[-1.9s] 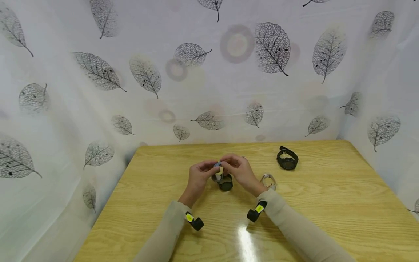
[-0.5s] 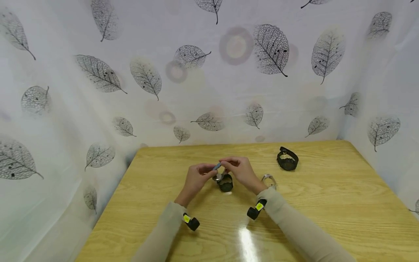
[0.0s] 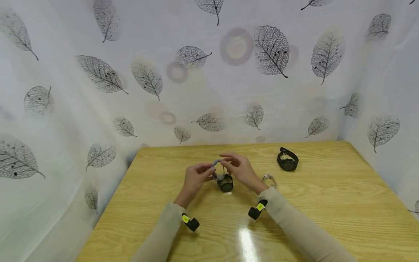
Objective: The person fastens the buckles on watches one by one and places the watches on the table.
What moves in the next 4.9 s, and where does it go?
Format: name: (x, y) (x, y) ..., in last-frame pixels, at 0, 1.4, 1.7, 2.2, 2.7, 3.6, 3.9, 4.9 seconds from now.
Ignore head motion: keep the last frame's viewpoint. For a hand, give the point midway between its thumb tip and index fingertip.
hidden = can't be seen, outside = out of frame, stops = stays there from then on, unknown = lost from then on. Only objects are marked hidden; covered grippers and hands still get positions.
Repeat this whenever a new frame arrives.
gray metal-band watch: (218, 170) (214, 167) (212, 164) stops
left hand: (214, 168) (210, 167) (208, 165) (207, 162) (207, 163) (206, 163) (205, 163) (203, 155)
right hand: (220, 159) (217, 163) (214, 163) (212, 160) (212, 160) (211, 162) (211, 161) (217, 154)

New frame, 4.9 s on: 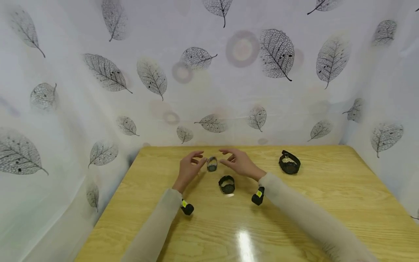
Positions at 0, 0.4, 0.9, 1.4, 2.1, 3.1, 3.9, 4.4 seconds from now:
large black sports watch: (289, 163) (289, 163) (289, 163) (289, 163) (289, 163) (290, 163) (288, 159) (286, 154)
left hand: (205, 156) (212, 154) (228, 145) (246, 145) (283, 148) (284, 158) (282, 156) (278, 151)
right hand: (219, 156) (230, 151) (263, 147) (286, 145) (296, 147) (296, 159) (297, 156) (295, 150)

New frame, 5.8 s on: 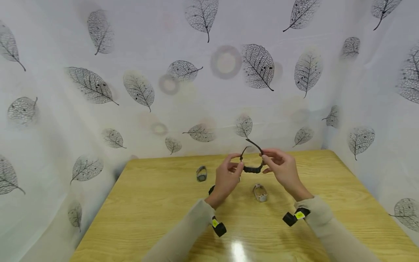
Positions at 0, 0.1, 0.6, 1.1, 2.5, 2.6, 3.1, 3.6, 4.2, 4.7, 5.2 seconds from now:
large black sports watch: (252, 159) (252, 161) (247, 170) (247, 175) (245, 180) (245, 180) (244, 182) (242, 184) stops
left hand: (243, 158) (243, 158) (238, 160) (239, 164) (239, 169) (239, 169) (238, 171) (240, 175) stops
right hand: (262, 153) (261, 154) (257, 162) (254, 164) (251, 172) (251, 173) (249, 175) (246, 176) stops

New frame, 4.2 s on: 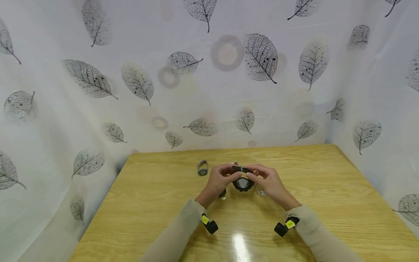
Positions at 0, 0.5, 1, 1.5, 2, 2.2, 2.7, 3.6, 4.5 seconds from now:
right hand: (246, 172) (245, 172) (244, 172) (247, 170) (244, 170) (243, 171) (241, 171) (243, 170) (232, 167)

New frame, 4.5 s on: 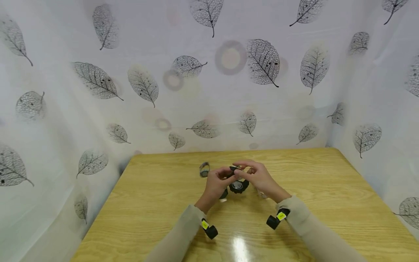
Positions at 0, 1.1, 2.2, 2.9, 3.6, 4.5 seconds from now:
right hand: (234, 168) (236, 166) (247, 165) stops

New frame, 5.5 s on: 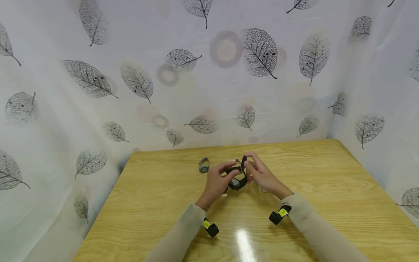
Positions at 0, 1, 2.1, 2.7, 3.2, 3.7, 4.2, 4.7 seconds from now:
right hand: (243, 160) (245, 159) (238, 167) (238, 170) (237, 172) (242, 168) stops

